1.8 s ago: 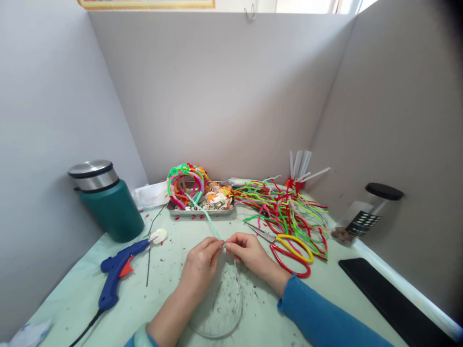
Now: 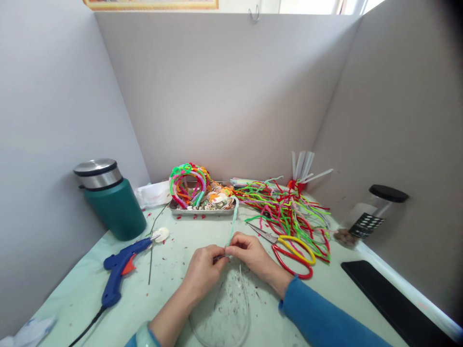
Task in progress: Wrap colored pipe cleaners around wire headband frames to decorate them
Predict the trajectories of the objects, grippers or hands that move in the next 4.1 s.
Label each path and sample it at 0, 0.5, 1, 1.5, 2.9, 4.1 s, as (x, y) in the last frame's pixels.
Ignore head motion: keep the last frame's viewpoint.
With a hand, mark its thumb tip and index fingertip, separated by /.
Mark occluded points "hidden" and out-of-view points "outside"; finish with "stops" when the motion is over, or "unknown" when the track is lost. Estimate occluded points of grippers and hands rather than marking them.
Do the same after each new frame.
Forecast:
mint green pipe cleaner: (234, 221) (235, 222) (233, 223) (236, 223) (239, 224) (227, 213)
left hand: (226, 257)/(233, 260) (232, 257)/(232, 270) (228, 254)/(231, 250) (221, 245)/(224, 249) (226, 251)/(228, 249) (228, 261)/(230, 265)
right hand: (225, 250)/(232, 253) (232, 240)/(237, 247) (229, 244)/(235, 249) (229, 248)/(230, 253) (229, 243)/(236, 248) (227, 250)/(233, 254)

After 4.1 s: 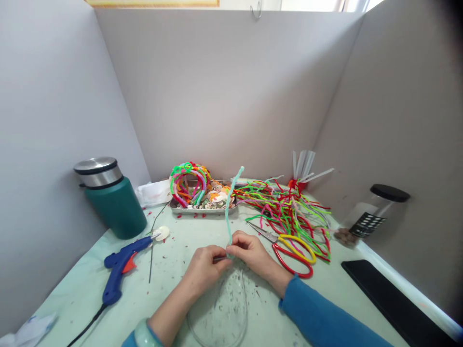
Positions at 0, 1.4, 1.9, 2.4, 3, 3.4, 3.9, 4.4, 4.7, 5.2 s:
white wire headband frame: (218, 346) (220, 335) (217, 333) outside outside (222, 344) (219, 328) (219, 330) (218, 345) outside
mint green pipe cleaner: (227, 212) (254, 232) (254, 235) (249, 232) (244, 224) (248, 220) (257, 230) (258, 233) (258, 233) (241, 225)
left hand: (228, 260)/(230, 264) (222, 243)/(223, 250) (223, 252)/(227, 258) (228, 263)/(228, 269) (229, 258)/(229, 251) (228, 250)/(230, 251) (223, 244)/(225, 254) (222, 253)/(227, 262) (226, 256)/(230, 260) (230, 258)/(229, 264)

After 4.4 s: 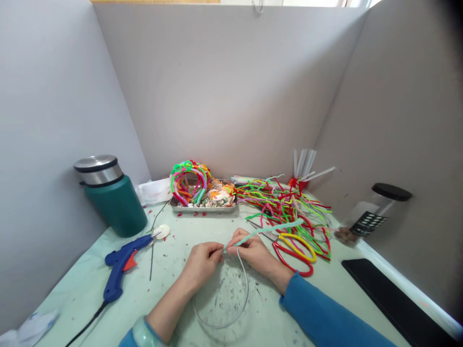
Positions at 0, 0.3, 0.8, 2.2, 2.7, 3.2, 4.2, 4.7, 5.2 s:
white wire headband frame: (219, 328) (218, 342) outside (220, 317) (222, 328) (222, 346) (222, 326) (226, 319) (224, 325)
mint green pipe cleaner: (258, 231) (259, 232) (242, 223) (255, 245) (245, 245) (238, 218) (244, 230) (246, 233) (249, 250)
left hand: (223, 252)/(228, 260) (227, 254)/(230, 259) (231, 256)/(230, 262) (224, 243)/(224, 253) (226, 251)/(233, 250) (230, 257)/(225, 272) (225, 240)/(225, 247) (222, 244)/(228, 248) (223, 247)/(228, 253)
right hand: (229, 250)/(227, 251) (228, 251)/(227, 251) (231, 242)/(233, 244) (230, 248)/(225, 249) (229, 250)/(226, 250) (231, 241)/(235, 245) (232, 246)/(233, 248) (230, 248)/(226, 250) (230, 247)/(225, 240)

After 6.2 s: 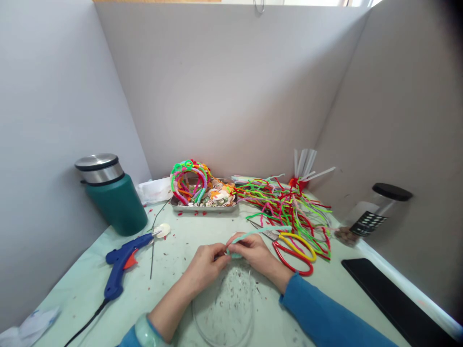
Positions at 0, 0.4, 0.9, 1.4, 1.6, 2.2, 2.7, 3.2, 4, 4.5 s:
white wire headband frame: (223, 346) (223, 346) (227, 336) (227, 322) (228, 318) (226, 319) (224, 323) (226, 331) (230, 323) (220, 300)
mint green pipe cleaner: (252, 233) (244, 227) (245, 228) (252, 234) (251, 236) (250, 233) (234, 224) (229, 230) (230, 234) (218, 226)
left hand: (228, 257)/(226, 266) (228, 257)/(231, 263) (230, 250)/(235, 247) (226, 239)/(226, 245) (224, 239)/(225, 246) (222, 243)/(228, 241) (224, 241)/(222, 257) (222, 241)/(220, 247) (221, 239)/(226, 238) (214, 230)/(218, 231)
right hand: (229, 247)/(227, 250) (231, 242)/(234, 249) (232, 240)/(234, 243) (230, 245)/(233, 250) (229, 246)/(228, 248) (229, 245)/(228, 254) (229, 241)/(232, 244) (229, 246)/(229, 250) (232, 238)/(231, 240) (227, 249)/(223, 243)

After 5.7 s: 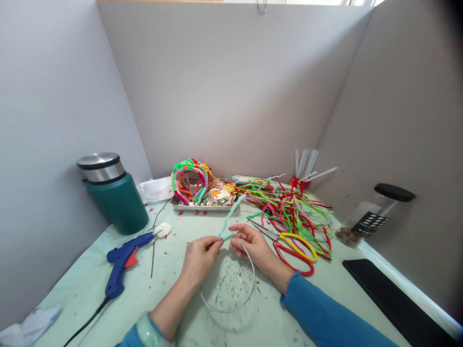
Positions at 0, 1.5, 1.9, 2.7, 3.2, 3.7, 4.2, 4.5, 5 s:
mint green pipe cleaner: (226, 221) (219, 222) (223, 222) (226, 241) (227, 251) (228, 250) (227, 242) (225, 237) (228, 227)
left hand: (222, 241)/(225, 249) (220, 242)/(226, 237) (219, 241)/(226, 240) (223, 238)/(224, 246) (225, 238)/(221, 251) (219, 247)/(223, 249) (221, 245)/(225, 244) (216, 240)/(220, 239) (215, 237)/(217, 241)
right hand: (232, 240)/(230, 232) (235, 236)/(234, 236) (234, 239)/(233, 237) (234, 239)/(233, 237) (234, 239)/(233, 237) (233, 239)/(232, 238) (233, 239)/(232, 240) (237, 232)/(233, 229) (256, 220)/(238, 222)

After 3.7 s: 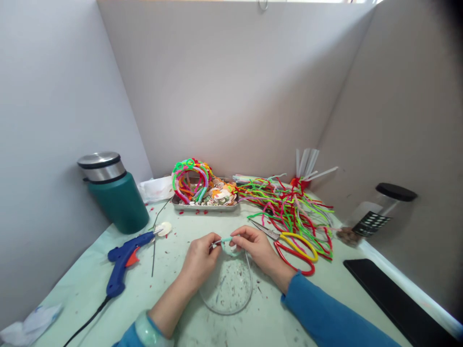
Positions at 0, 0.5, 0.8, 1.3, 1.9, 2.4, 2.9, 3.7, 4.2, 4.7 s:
white wire headband frame: (226, 313) (226, 315) (226, 318) (221, 312) (221, 321) (224, 331) (227, 314) (226, 311) (227, 310) (253, 272)
mint green pipe cleaner: (229, 250) (228, 241) (226, 236) (228, 227) (213, 226) (219, 225) (222, 223) (216, 226) (228, 237) (229, 253)
left hand: (219, 246)/(224, 248) (221, 244)/(225, 243) (216, 239)/(221, 239) (216, 237)/(218, 240) (222, 238)/(220, 251) (221, 235)/(218, 250) (218, 239)/(224, 236) (216, 241)/(227, 237) (222, 238)/(227, 234) (225, 244)/(229, 237)
right hand: (234, 239)/(233, 238) (234, 239)/(233, 239) (237, 232)/(234, 228) (257, 219)/(238, 222) (232, 239)/(231, 246) (231, 242)/(233, 256) (234, 234)/(234, 249) stops

